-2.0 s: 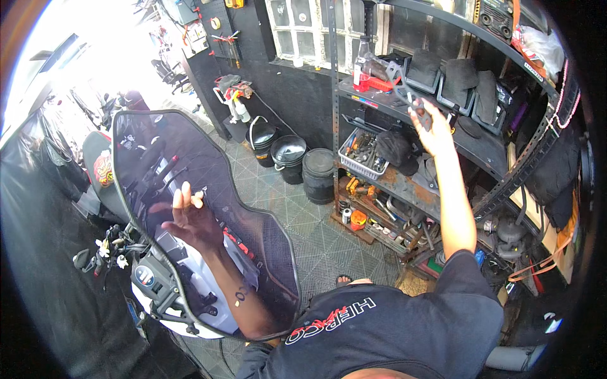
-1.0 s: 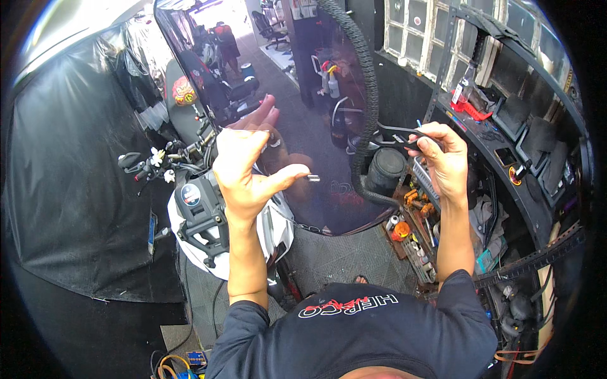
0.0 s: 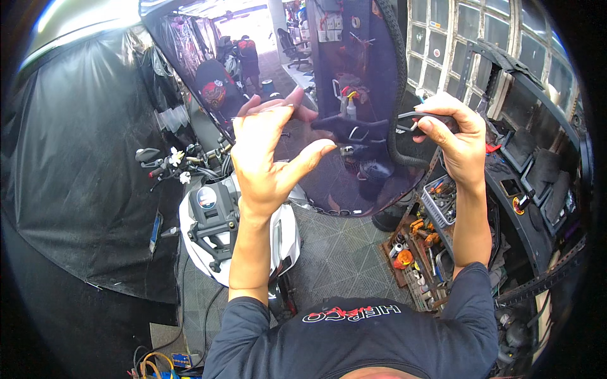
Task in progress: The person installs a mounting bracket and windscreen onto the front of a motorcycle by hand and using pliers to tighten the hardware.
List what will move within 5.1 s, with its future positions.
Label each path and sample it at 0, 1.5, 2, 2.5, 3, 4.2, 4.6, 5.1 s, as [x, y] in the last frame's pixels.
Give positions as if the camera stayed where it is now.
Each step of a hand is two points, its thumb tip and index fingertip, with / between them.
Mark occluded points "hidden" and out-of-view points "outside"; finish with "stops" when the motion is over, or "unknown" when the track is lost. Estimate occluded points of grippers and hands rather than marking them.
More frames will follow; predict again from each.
tinted windscreen: [299, 90] [289, 148] [288, 154] [288, 153] [283, 157] [207, 200] [202, 202] [208, 198]
black cut-out mounting bracket: [370, 130] [310, 244] [303, 248] [304, 255] [308, 266] [279, 236] [258, 235] [252, 237]
small blue bolt: [422, 99] [344, 209] [336, 212] [332, 211] [321, 214] [246, 241] [229, 233] [230, 230]
left hand: [329, 150]/[298, 94] [328, 198]/[313, 165] [332, 214]/[311, 172] [325, 217]/[307, 175] [316, 219]/[293, 179] [243, 247]/[216, 213] [226, 237]/[206, 208] [227, 235]/[213, 210]
right hand: [422, 122]/[420, 109] [349, 229]/[342, 200] [337, 236]/[333, 203] [333, 246]/[335, 206] [341, 261]/[332, 238] [312, 231]/[309, 220] [281, 230]/[278, 221] [264, 239]/[256, 232]

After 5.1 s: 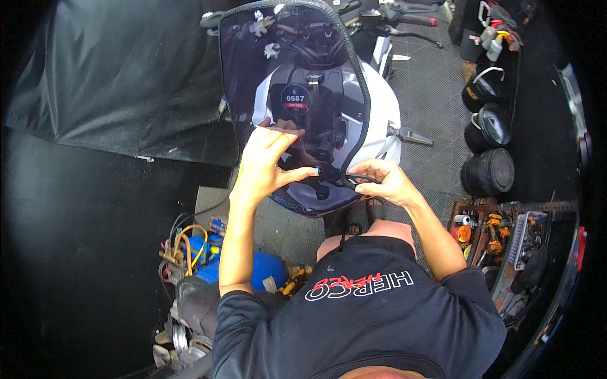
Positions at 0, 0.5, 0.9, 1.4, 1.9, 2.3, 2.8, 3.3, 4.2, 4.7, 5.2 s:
tinted windscreen: [296, 109] [300, 104] [302, 104] [299, 104] [300, 107] [303, 107] stops
black cut-out mounting bracket: [343, 178] [342, 172] [342, 180] [341, 179] [341, 174] [338, 169] [340, 165] stops
left hand: [311, 172]/[300, 133] [314, 168]/[302, 130] [315, 173]/[304, 139] [316, 171]/[302, 141] [318, 171]/[305, 135] [316, 171]/[305, 131] [318, 167]/[303, 133] [320, 172]/[315, 163] [324, 175]/[324, 163] stops
right hand: [358, 190]/[352, 172] [353, 180]/[347, 170] [353, 188]/[348, 175] [354, 184]/[343, 169] [346, 181]/[340, 168] [339, 175]/[349, 170] [338, 169]/[341, 166] [338, 169]/[340, 168] [337, 169]/[353, 174] [338, 167]/[348, 172] [337, 167]/[347, 172]

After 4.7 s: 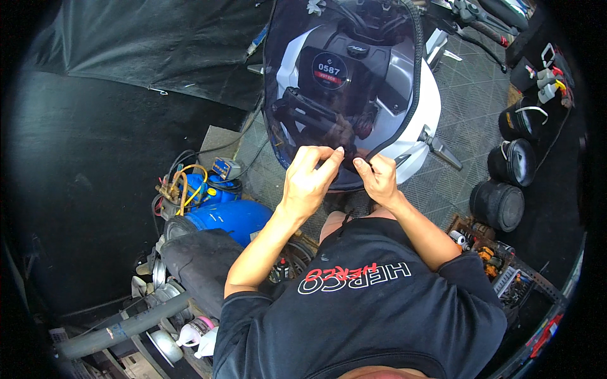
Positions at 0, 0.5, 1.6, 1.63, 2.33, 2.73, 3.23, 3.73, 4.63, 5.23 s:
left hand: [338, 164]/[341, 151] [343, 164]/[343, 155] [341, 156]/[327, 160] [341, 156]/[327, 160] [344, 158]/[330, 160] [347, 156]/[334, 156] stops

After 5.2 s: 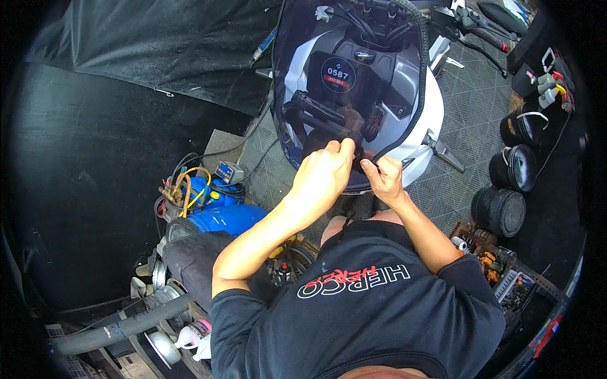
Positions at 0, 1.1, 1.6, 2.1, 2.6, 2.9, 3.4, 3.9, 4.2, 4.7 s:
tinted windscreen: [347, 87] [345, 92] [333, 88] [348, 94] [337, 94] [337, 94] [338, 94] [340, 94] [337, 94] [335, 96]
left hand: [355, 157]/[341, 157] [315, 110]/[321, 109] [335, 110]/[324, 103] [335, 96]/[326, 92] [321, 85]/[315, 89] [319, 84]/[313, 91] [318, 84]/[313, 90] [317, 85]/[312, 91] [315, 85]/[309, 91] [316, 94]/[313, 95]
right hand: [362, 161]/[365, 162] [364, 160]/[366, 158] [365, 152]/[378, 164] [456, 244]/[462, 239] unknown

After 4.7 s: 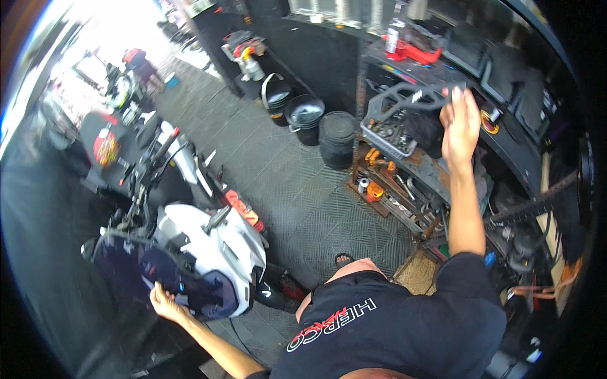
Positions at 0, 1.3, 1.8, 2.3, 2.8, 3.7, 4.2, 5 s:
tinted windscreen: [163, 275] [155, 279] [163, 271] [186, 248] [188, 242] [192, 247] [191, 249] [187, 248]
black cut-out mounting bracket: [410, 98] [176, 286] [175, 287] [163, 300] [166, 333] [167, 316] [166, 309] [162, 310]
left hand: [156, 284]/[158, 286] [165, 278]/[161, 277] [161, 280]/[159, 279] [169, 286]/[166, 278] [172, 316]/[173, 307] [169, 314]/[172, 307] [169, 308]/[173, 303] [164, 307]/[166, 302]
right hand: [454, 90]/[447, 95] [218, 289]/[218, 287] [242, 311]/[244, 311] [248, 301]/[248, 307] [259, 302]/[255, 305] [260, 311]/[253, 314] [258, 315]/[248, 316] [253, 314]/[244, 317]

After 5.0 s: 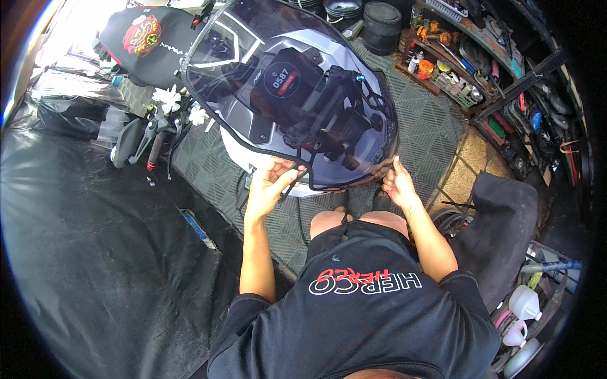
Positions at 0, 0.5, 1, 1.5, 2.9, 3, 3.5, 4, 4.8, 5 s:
black cut-out mounting bracket: [299, 169] [301, 162] [305, 160] [307, 157] [304, 159] [303, 159] [306, 157] stops
small blue bolt: hidden hidden hidden hidden hidden hidden hidden [324, 157] [314, 149] [315, 149]
left hand: [293, 171]/[292, 162] [292, 168]/[292, 162] [299, 162]/[298, 163] [298, 160]/[298, 163] [296, 161]/[296, 166] [297, 161]/[296, 165] [298, 161]/[295, 166] [298, 158]/[293, 168] [303, 160]/[296, 166] [303, 160]/[296, 164]
right hand: [398, 156]/[388, 165] [392, 158]/[386, 166] [392, 155]/[386, 163] [389, 155]/[383, 163] [368, 227]/[364, 224] [370, 237]/[363, 229] [376, 239]/[371, 234] [336, 172]/[332, 166] [322, 158]/[322, 148] [322, 158]/[323, 149]

